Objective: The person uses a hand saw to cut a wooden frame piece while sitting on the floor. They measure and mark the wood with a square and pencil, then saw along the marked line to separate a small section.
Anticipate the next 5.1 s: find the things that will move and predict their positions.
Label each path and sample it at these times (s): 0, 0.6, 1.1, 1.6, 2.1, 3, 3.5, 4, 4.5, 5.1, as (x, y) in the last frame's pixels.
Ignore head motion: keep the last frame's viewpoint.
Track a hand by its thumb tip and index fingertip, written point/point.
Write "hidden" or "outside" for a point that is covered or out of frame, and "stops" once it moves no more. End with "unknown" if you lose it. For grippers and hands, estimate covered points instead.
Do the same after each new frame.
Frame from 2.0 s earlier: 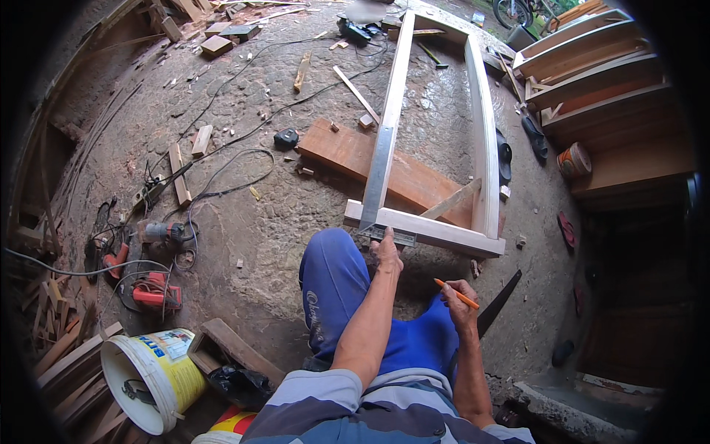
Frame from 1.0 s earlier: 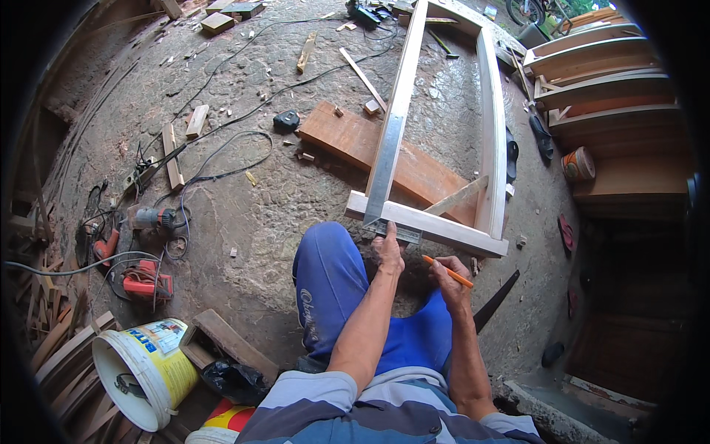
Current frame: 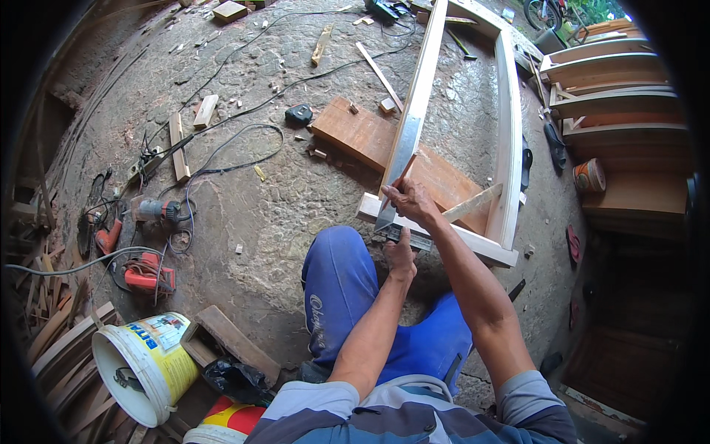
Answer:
metal try square: (397, 178) (391, 199) (245, 168) (294, 194) stops
orange pencil: (404, 174) (407, 169) (412, 265) hidden hidden (383, 292) stops
hand saw with wooden handle: (514, 293) (514, 293) (514, 293) (514, 293) (514, 293) (493, 328) (588, 257) (573, 258) (567, 257) (573, 228)
pale wooden frame: (458, 133) (458, 133) (458, 133) (454, 131) (457, 112) (449, 93) stops
left hand: (406, 227)/(405, 227) (402, 230)/(403, 232) (255, 198)/(256, 204) (337, 219)/(317, 215) (376, 168)/(348, 151) (448, 184)/(451, 153) (466, 179)/(456, 156) (467, 177)/(458, 155) unknown
right hand: (383, 188)/(391, 197) (388, 178)/(397, 182) (414, 267)/(419, 270) (460, 250)/(445, 254) (461, 211)/(452, 212) (426, 361)/(446, 342) (520, 303)/(529, 295) (499, 286)/(512, 278) (498, 286)/(511, 278) (500, 249)/(512, 242)

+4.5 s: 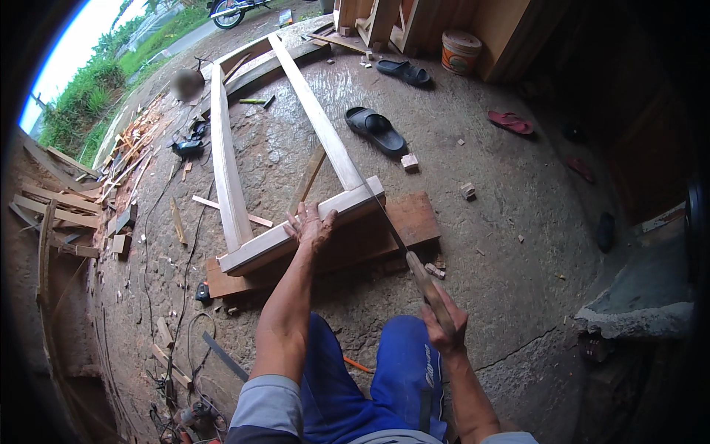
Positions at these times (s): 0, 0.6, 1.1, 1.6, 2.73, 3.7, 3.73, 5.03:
hand saw with wooden handle: (406, 253) (396, 195) (390, 182) (386, 181) (391, 185) (372, 272) (372, 276) (401, 312)
right hand: (422, 300)/(431, 278) (402, 256)/(407, 237) (397, 248)/(404, 230) (396, 244)/(403, 224) (394, 242)/(400, 220) (404, 320)/(411, 296) (403, 319)/(411, 295) (429, 383)/(432, 364)

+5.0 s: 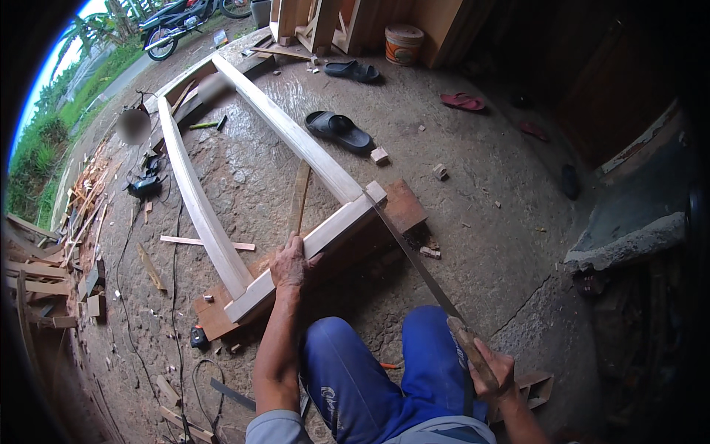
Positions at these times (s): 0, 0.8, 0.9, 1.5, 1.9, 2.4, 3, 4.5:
hand saw with wooden handle: (436, 291) (361, 181) (372, 211) (421, 271) (368, 207) (371, 207) (404, 252) (392, 232)
right hand: (471, 353)/(471, 333) (388, 224)/(384, 198) (411, 264)/(405, 236) (459, 334)/(454, 305) (399, 253)/(393, 222) (397, 247)/(392, 219) (441, 309)/(437, 284) (425, 283)/(419, 254)

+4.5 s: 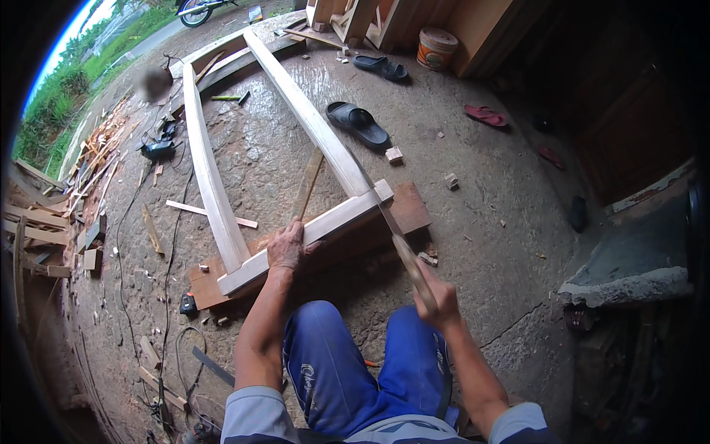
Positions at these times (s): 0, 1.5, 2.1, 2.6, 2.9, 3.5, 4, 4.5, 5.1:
hand saw with wooden handle: (396, 233) (375, 198) (397, 238) (384, 217) (385, 206) (381, 185) (388, 190) (389, 191) (379, 185)
pale wooden frame: (264, 155) (264, 154) (254, 152) (257, 152) (264, 139) (266, 143) (281, 147) (281, 150) (273, 149)
left hand: (319, 244)/(300, 228) (320, 243)/(301, 227) (316, 244)/(295, 229) (317, 243)/(297, 226) (323, 247)/(303, 230) (326, 243)/(306, 226) (332, 244)/(313, 223) (333, 245)/(313, 227) (325, 242)/(305, 226)
right hand: (420, 289)/(420, 260) (399, 249)/(399, 218) (421, 298)/(420, 272) (410, 275)/(412, 246) (411, 265)/(406, 240) (398, 234)/(398, 204) (409, 243)/(411, 213) (409, 242)/(410, 212) (397, 233)/(397, 205)

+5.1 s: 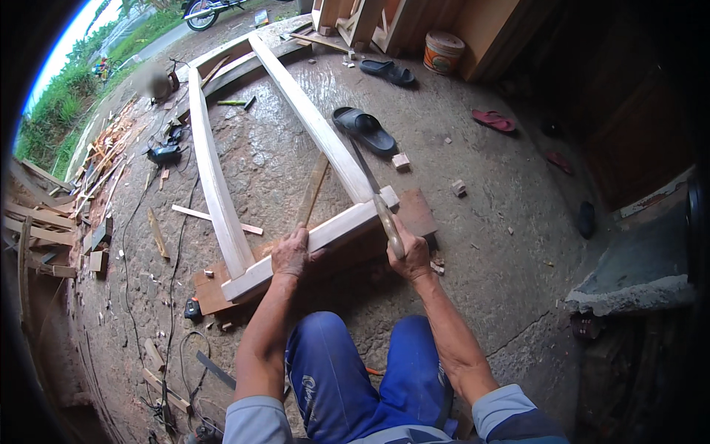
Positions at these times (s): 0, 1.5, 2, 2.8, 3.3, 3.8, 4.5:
hand saw with wooden handle: (376, 194) (409, 239) (454, 240) (429, 230) (330, 314) (342, 335) (351, 343)
pale wooden frame: (271, 160) (276, 163) (273, 159) (262, 164) (276, 152) (280, 144) (278, 145)
left hand: (324, 252)/(304, 236) (328, 259)/(308, 232) (321, 246)/(300, 224) (222, 284)/(220, 290) (272, 255)/(271, 253) (283, 245)/(279, 252) (285, 246)/(280, 256)
right hand: (395, 242)/(395, 214) (436, 300)/(435, 278) (458, 313)/(468, 288) (458, 304)/(454, 298) (377, 378)/(381, 350) (385, 393)/(388, 368) (389, 400)/(391, 378)

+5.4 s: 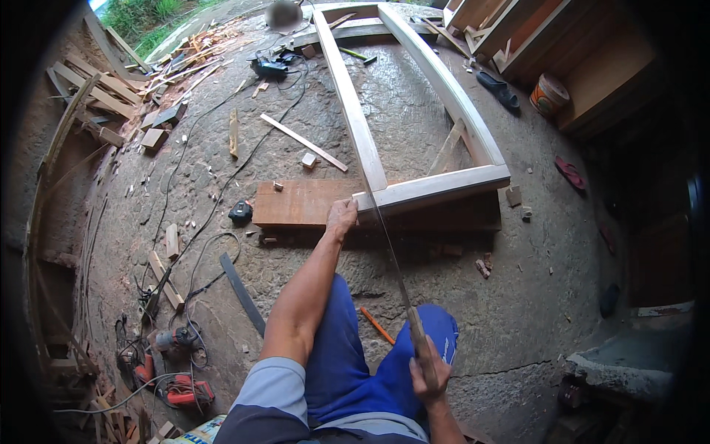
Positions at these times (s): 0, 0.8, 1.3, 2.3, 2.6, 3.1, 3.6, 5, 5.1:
hand saw with wooden handle: (405, 294) (382, 192) (379, 197) (380, 206) (403, 195) (392, 248) (393, 256) (386, 265) (389, 269)
pale wooden frame: (404, 104) (410, 96) (402, 95) (400, 92) (395, 93) (389, 93) (399, 93) stops
left hand: (355, 198)/(357, 208) (360, 194)/(360, 201) (359, 196)/(358, 203) (360, 193)/(358, 201) (358, 204)/(351, 174) (334, 199)/(332, 182) (343, 177)/(333, 181) (423, 314)/(423, 307) (424, 317)/(425, 311)
right hand: (414, 358)/(423, 335) (390, 253)/(398, 229) (391, 263)/(399, 239) (390, 262)/(397, 239) (409, 283)/(429, 249) (419, 332)/(431, 300) (417, 335)/(427, 305) (420, 347)/(425, 316) (421, 350)/(427, 319)

